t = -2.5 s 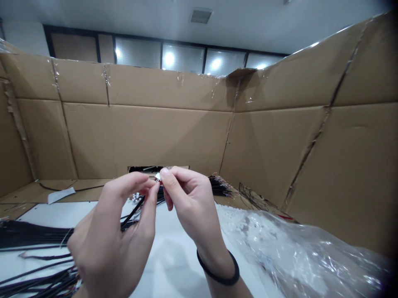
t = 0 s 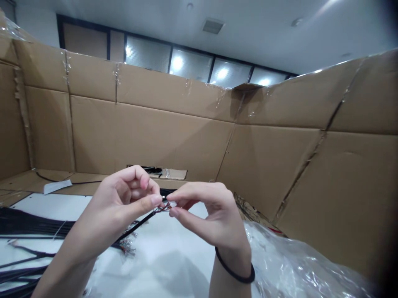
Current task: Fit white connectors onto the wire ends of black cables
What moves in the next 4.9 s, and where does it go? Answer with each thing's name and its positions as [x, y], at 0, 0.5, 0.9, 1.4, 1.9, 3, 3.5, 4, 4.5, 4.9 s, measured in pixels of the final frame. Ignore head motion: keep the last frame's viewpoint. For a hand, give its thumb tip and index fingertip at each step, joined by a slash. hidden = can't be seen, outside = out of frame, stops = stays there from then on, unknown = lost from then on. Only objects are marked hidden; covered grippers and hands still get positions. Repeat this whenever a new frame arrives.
small white connector: [164, 199] [172, 204] [178, 204] [171, 208] [171, 187] [164, 197] [165, 199] [168, 193] [160, 200] [160, 200]
black cable with colored wire ends: [134, 228] [163, 211] [129, 243] [166, 215] [161, 195] [134, 223] [141, 218] [132, 220] [126, 226] [127, 223]
left hand: [165, 191]/[142, 193] [163, 204]/[133, 200] [162, 201]/[128, 202] [164, 209]/[132, 216] [148, 199]/[156, 202] [144, 208]/[150, 215] [140, 206]/[153, 204] [147, 200]/[150, 197] [143, 199]/[144, 201] [146, 197]/[146, 200]
right hand: [170, 209]/[164, 205] [166, 210]/[167, 203] [174, 207]/[172, 204] [167, 212]/[169, 210] [168, 187]/[169, 187] [164, 200]/[164, 196] [164, 203]/[163, 196] [168, 195]/[167, 192] [158, 203]/[159, 195] [157, 202]/[158, 195]

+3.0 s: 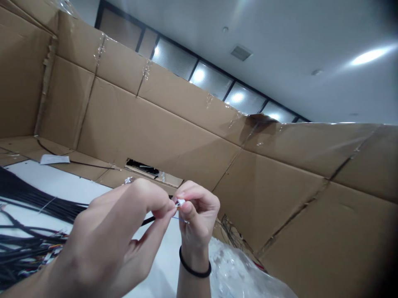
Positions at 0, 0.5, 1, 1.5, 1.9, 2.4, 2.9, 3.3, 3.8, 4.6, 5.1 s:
small white connector: [181, 203] [180, 205] [183, 200] [176, 204] [175, 204] [178, 190] [179, 193] [185, 200] [179, 190] [168, 177] [171, 185]
black cable with colored wire ends: [148, 220] [156, 217] [146, 216] [139, 221] [140, 219] [143, 211] [148, 207] [178, 205] [148, 223] [151, 229] [149, 234]
left hand: [159, 208]/[167, 217] [157, 206]/[176, 208] [163, 201]/[172, 200] [159, 199]/[164, 202] [161, 198]/[166, 201] [160, 193]/[171, 192] [158, 192]/[168, 197] [163, 198]/[175, 208] [171, 186]/[173, 181] [176, 186]/[173, 173] [177, 183]/[175, 186]
right hand: [181, 206]/[181, 201] [178, 208]/[178, 201] [183, 202]/[182, 198] [172, 207]/[176, 199] [172, 205]/[175, 199] [179, 188]/[177, 188] [181, 192]/[178, 193] [182, 202]/[182, 200] [182, 190]/[176, 187] [183, 191]/[184, 189] [183, 193]/[176, 196]

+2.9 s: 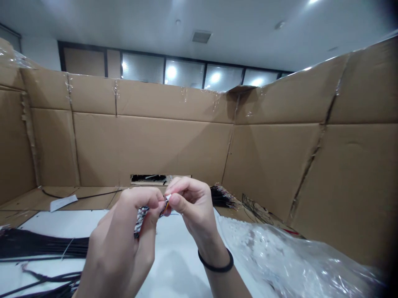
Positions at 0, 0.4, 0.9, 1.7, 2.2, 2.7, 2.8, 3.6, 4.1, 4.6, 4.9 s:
small white connector: [169, 198] [174, 204] [169, 195] [155, 186] [160, 192] [160, 195] [160, 196] [160, 200] [168, 210] stops
black cable with colored wire ends: [141, 223] [169, 210] [145, 239] [149, 243] [148, 249] [147, 255] [147, 256] [150, 249] [155, 258] [155, 255] [154, 254]
left hand: [150, 204]/[157, 206] [155, 208]/[164, 215] [161, 193]/[161, 187] [167, 191]/[160, 180] [165, 188]/[165, 192] [164, 194]/[163, 202] [164, 195]/[162, 203] [163, 195]/[164, 193] [175, 206]/[170, 203] [174, 203]/[172, 198] [173, 204]/[171, 199]
right hand: [168, 197]/[169, 198] [170, 207]/[172, 204] [171, 193]/[165, 193] [172, 195]/[172, 192] [173, 197]/[167, 201] [166, 199]/[166, 208] [166, 196]/[168, 207] [172, 203]/[168, 214] [177, 218]/[174, 232] stops

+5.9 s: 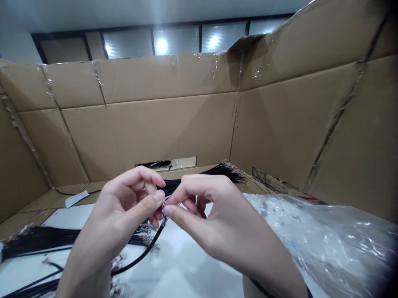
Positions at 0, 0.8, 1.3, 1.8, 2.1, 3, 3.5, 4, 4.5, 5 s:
small white connector: [162, 201] [150, 188] [151, 186] [152, 188] [154, 191] [148, 182] [150, 184] [152, 184] [154, 185] [156, 186]
black cable with colored wire ends: [146, 252] [135, 243] [138, 239] [139, 243] [141, 241] [138, 235] [139, 233] [140, 246] [141, 249] [144, 236]
left hand: [167, 191]/[165, 187] [154, 179]/[150, 175] [155, 180]/[149, 173] [153, 180]/[145, 171] [155, 182]/[145, 173] [147, 172]/[133, 167] [150, 177]/[134, 174] [154, 183]/[140, 177] [156, 182]/[141, 181] [156, 179]/[141, 175]
right hand: [169, 205]/[165, 223] [161, 197]/[158, 215] [158, 198]/[160, 210] [160, 194]/[162, 214] [159, 197]/[162, 214] [154, 191]/[154, 202] [159, 193]/[156, 205] [158, 199]/[162, 215] [158, 198]/[161, 212] [162, 192]/[162, 203]

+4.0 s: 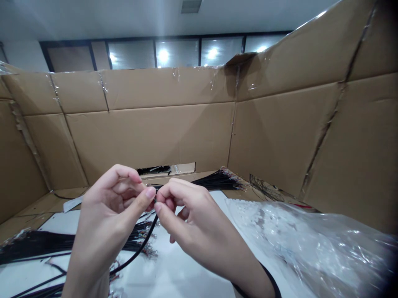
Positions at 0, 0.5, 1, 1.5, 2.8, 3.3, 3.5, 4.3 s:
small white connector: [154, 190] [156, 190] [158, 191] [159, 191] hidden [146, 181] [142, 181] [146, 188]
black cable with colored wire ends: [142, 247] [143, 249] [146, 237] [147, 235] [148, 230] [136, 231] [133, 234] [132, 249]
left hand: [156, 188]/[143, 183] [157, 188]/[144, 186] [158, 185]/[144, 181] [159, 184]/[147, 183] [160, 187]/[147, 172] [146, 174]/[134, 161] [142, 174]/[132, 161] [146, 180]/[140, 167]
right hand: [159, 203]/[162, 218] [159, 202]/[161, 216] [163, 197]/[162, 208] [166, 193]/[162, 207] [163, 193]/[163, 205] [168, 183]/[169, 191] [159, 180]/[158, 187] [148, 197]/[161, 209]

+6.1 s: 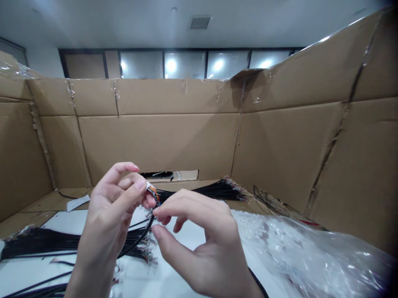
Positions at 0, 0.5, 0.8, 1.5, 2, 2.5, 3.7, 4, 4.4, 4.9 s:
small white connector: [148, 185] [151, 186] [160, 194] [160, 197] [161, 198] [160, 201] [158, 200] [160, 204] [162, 205] [164, 205]
black cable with colored wire ends: [140, 239] [139, 238] [142, 247] [143, 268] [147, 256] [145, 255] [141, 250] [142, 252] [144, 249] [147, 246]
left hand: [148, 179]/[140, 170] [154, 183]/[143, 170] [162, 188]/[153, 176] [171, 204]/[170, 190] [163, 190]/[153, 190] [162, 192]/[151, 194] [160, 192]/[149, 194] [163, 195]/[152, 198] [164, 196]/[153, 200] [165, 198]/[155, 201]
right hand: [158, 224]/[150, 221] [157, 226]/[149, 222] [164, 226]/[151, 232] [164, 235]/[167, 245] [172, 203]/[170, 216] [171, 205]/[169, 218] [169, 205]/[163, 216] [166, 207]/[165, 221] [165, 204]/[167, 215] [167, 205]/[170, 216]

